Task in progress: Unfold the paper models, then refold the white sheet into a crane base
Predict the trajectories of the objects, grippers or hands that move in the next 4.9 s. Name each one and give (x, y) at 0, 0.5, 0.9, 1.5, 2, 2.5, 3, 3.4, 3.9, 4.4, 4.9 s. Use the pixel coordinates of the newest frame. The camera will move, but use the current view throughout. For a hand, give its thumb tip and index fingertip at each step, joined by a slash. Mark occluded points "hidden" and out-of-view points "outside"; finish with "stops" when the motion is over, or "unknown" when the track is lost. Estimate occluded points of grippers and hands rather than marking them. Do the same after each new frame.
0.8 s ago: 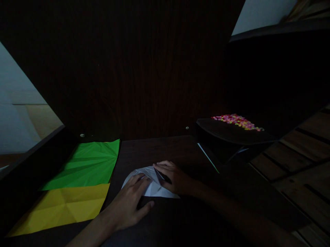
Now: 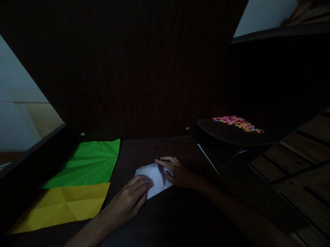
left hand: (146, 191)/(156, 187) (137, 180)/(137, 176) (128, 182)/(137, 174) (142, 186)/(149, 183) (146, 190)/(153, 177) (147, 193)/(151, 174) (146, 194)/(149, 173) (144, 195)/(153, 178) (142, 196)/(154, 178) (150, 200)/(154, 180) (149, 199)/(158, 176)
right hand: (168, 174)/(155, 161) (168, 175)/(152, 164) (168, 176)/(152, 166) (166, 176)/(153, 172) (160, 182)/(153, 171) (160, 187)/(153, 171) (161, 193)/(153, 178) (163, 192)/(158, 184) (163, 191)/(154, 177) (162, 173)/(156, 167) (166, 186)/(155, 178)

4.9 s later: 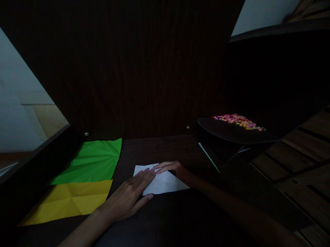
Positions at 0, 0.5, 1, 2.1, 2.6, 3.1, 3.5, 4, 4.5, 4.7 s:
white origami paper: (159, 180) (152, 167) (149, 173) (150, 175) (149, 175) (148, 171) stops
left hand: (150, 195)/(158, 173) (145, 179)/(150, 170) (146, 174)/(141, 157) (145, 180)/(148, 171) (145, 181)/(147, 172) (145, 182)/(149, 176) (143, 186)/(155, 176) (142, 188)/(157, 175) (140, 191)/(157, 181) (140, 191)/(158, 185)
right hand: (166, 183)/(156, 176) (161, 172)/(160, 159) (161, 168)/(161, 160) (160, 177)/(159, 172) (160, 191)/(156, 167) (161, 179)/(157, 168) (161, 177)/(157, 167) (162, 176)/(156, 165) stops

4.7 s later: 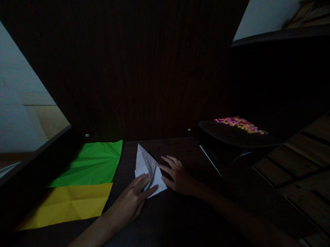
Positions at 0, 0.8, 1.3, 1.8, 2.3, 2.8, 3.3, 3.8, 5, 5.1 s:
white origami paper: (151, 173) (149, 174) (150, 177) (148, 184) (148, 186) (148, 185) (149, 185) (152, 180) stops
left hand: (140, 195)/(159, 189) (144, 193)/(153, 184) (142, 196)/(154, 185) (148, 197)/(144, 199) (149, 201)/(146, 202) (150, 202)/(147, 202) (151, 203)/(152, 198) (151, 200)/(159, 186) (152, 204)/(160, 198) (151, 207)/(156, 210)
right hand: (163, 179)/(157, 166) (163, 181)/(156, 168) (162, 182)/(157, 167) (162, 185)/(154, 173) (162, 186)/(154, 173) (162, 186)/(155, 172) (162, 187)/(155, 171) (163, 177)/(158, 166) (165, 179)/(153, 169) (165, 179)/(153, 170)

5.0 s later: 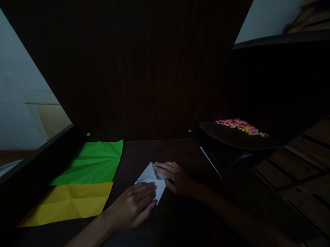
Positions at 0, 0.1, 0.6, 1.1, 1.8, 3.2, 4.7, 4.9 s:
white origami paper: (152, 181) (152, 182) (154, 183) (155, 185) (155, 185) (157, 207) (160, 204) (161, 201)
left hand: (153, 204)/(160, 198) (152, 207)/(156, 210) (146, 189)/(150, 181) (148, 189)/(153, 173) (148, 186)/(148, 168) (153, 184)/(154, 191) (153, 185)/(153, 190) (156, 189)/(155, 190)
right hand: (166, 179)/(153, 169) (166, 179)/(153, 170) (166, 181)/(154, 175) (166, 185)/(155, 178) (161, 184)/(158, 171) (160, 195)/(153, 181) (160, 185)/(155, 180) (160, 184)/(156, 176)

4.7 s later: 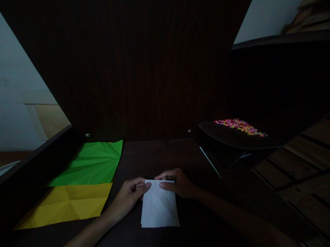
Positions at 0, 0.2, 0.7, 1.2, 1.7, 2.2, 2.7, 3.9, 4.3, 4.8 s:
white origami paper: (160, 204) (160, 202) (159, 196) (161, 192) (162, 185) (159, 175) (155, 188) (154, 185) (156, 178) (157, 181)
left hand: (152, 185)/(153, 191) (155, 190)/(155, 191) (153, 186)/(152, 187) (153, 186)/(153, 184) (156, 195)/(154, 180) (147, 181)/(143, 165) (149, 181)/(146, 169) (144, 177)/(146, 172) (145, 181)/(149, 174) (143, 193)/(160, 184)
right hand: (160, 186)/(154, 180) (159, 185)/(155, 176) (161, 178)/(163, 180) (164, 169)/(165, 177) (166, 165)/(166, 171) (167, 161)/(167, 166) (161, 175)/(161, 178) (161, 179)/(159, 164) (163, 173)/(161, 167) (161, 180)/(157, 176)

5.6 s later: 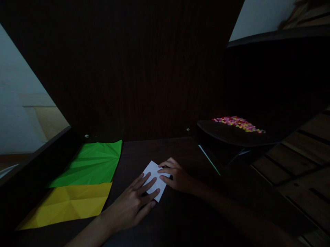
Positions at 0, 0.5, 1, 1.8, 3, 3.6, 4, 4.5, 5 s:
left hand: (151, 204)/(163, 192) (151, 210)/(163, 199) (150, 199)/(160, 183) (150, 194)/(152, 172) (151, 192)/(150, 172) (148, 192)/(149, 171) (142, 188)/(148, 171) (140, 188)/(146, 170) (141, 189)/(149, 174)

